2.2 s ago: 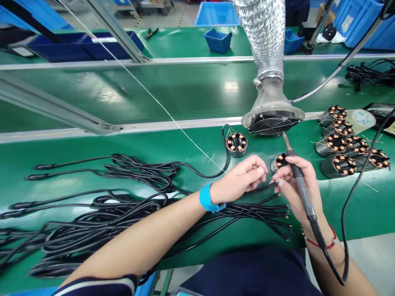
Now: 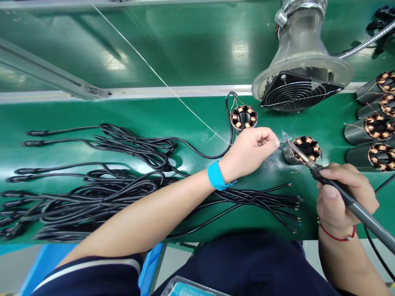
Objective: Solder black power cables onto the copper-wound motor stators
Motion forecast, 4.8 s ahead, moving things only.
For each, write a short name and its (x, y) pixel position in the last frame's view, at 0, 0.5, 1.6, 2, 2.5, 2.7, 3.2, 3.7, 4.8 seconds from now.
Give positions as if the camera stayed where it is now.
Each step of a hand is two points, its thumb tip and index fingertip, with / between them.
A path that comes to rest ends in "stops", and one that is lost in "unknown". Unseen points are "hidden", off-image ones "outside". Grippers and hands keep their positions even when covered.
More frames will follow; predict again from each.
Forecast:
grey soldering iron: (343, 196) (341, 194) (352, 180) (321, 162) (323, 164) (324, 161) (326, 166) (320, 161) (346, 218)
black power cable: (136, 151) (135, 151) (132, 152) (125, 151) (115, 150) (115, 150) (110, 151) (122, 154) (138, 157)
left hand: (275, 144)/(275, 152) (275, 143)/(275, 152) (278, 142)/(277, 150) (279, 144)/(278, 151) (279, 145)/(276, 150) (281, 148)/(279, 148) (282, 153)/(284, 162) (271, 149)/(272, 156) (275, 154)/(275, 160)
right hand: (324, 184)/(319, 174) (322, 184)/(320, 172) (323, 170)/(348, 141) (294, 155)/(315, 128) (291, 157)/(318, 133) (293, 155)/(320, 131) (292, 157)/(323, 134) (293, 154)/(310, 130) (326, 209)/(318, 192)

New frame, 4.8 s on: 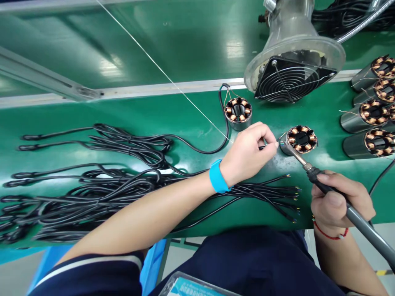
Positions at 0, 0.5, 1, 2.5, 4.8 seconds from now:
grey soldering iron: (343, 201) (340, 199) (340, 197) (321, 161) (343, 209)
black power cable: (130, 150) (130, 150) (130, 149) (112, 151) (135, 153)
left hand: (271, 145)/(270, 150) (271, 144)/(271, 150) (271, 143)/(271, 149) (282, 149)/(286, 152) (275, 150)/(277, 156)
right hand: (323, 195)/(315, 179) (327, 192)/(316, 177) (331, 194)/(320, 174) (294, 150)/(313, 123) (322, 205)/(318, 186)

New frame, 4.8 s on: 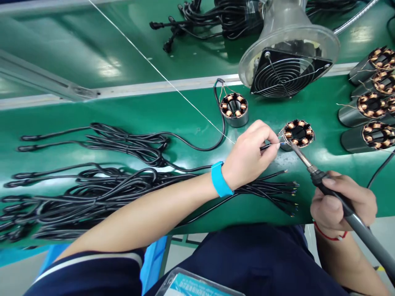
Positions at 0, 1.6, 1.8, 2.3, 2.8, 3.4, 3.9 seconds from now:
grey soldering iron: (339, 201) (336, 197) (342, 178) (328, 159) (300, 147) (305, 151) (303, 154)
copper-wound motor stator: (297, 135) (297, 135) (297, 135) (294, 134) (286, 142) (286, 150) (280, 151)
black power cable: (127, 149) (127, 148) (125, 148) (116, 148) (105, 147) (109, 147) (104, 145)
left hand: (271, 144)/(273, 151) (272, 143)/(274, 150) (273, 143)/(275, 150) (272, 143)/(275, 147) (269, 136)/(263, 139) (270, 146)/(265, 147) (275, 142)/(269, 153)
right hand: (318, 198)/(314, 180) (310, 189)/(314, 174) (315, 168)/(338, 142) (302, 149)/(305, 122) (279, 150)/(280, 125) (281, 156)/(285, 129) (280, 152)/(284, 130)

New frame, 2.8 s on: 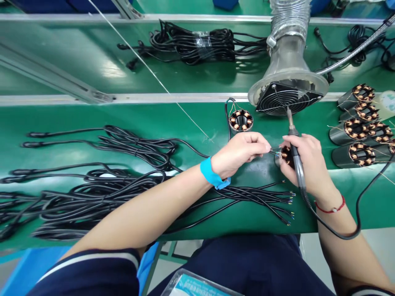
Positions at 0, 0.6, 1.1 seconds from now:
copper-wound motor stator: (285, 155) (284, 162) (280, 163)
left hand: (271, 149)/(266, 152) (271, 158)/(267, 159) (275, 155)/(271, 164)

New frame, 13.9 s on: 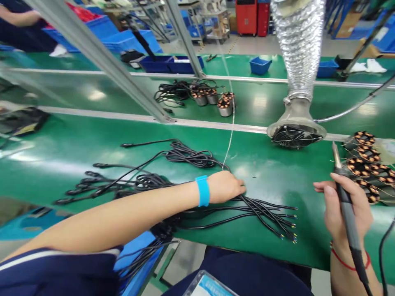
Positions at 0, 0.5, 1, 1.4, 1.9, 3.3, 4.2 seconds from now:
grey soldering iron: (346, 206) (370, 206) (346, 197) (349, 201) (308, 192) (304, 191) (307, 193)
copper-wound motor stator: (367, 191) (354, 191) (323, 189) (321, 189) (293, 186) (291, 183) (296, 182)
thin silver solder wire: (233, 111) (233, 111) (233, 111) (215, 109) (215, 103) (242, 88) (231, 100)
left hand: (233, 192)/(235, 196) (243, 206)/(250, 208) (261, 196)/(268, 197) (267, 174)/(265, 181) (283, 163)/(273, 171) (273, 179)/(269, 182) (281, 192)/(279, 194)
right hand: (326, 193)/(332, 179) (359, 198)/(363, 188) (333, 189)/(330, 179) (338, 203)/(333, 179) (286, 196)/(299, 177) (283, 192)/(294, 174) (287, 190)/(300, 172)

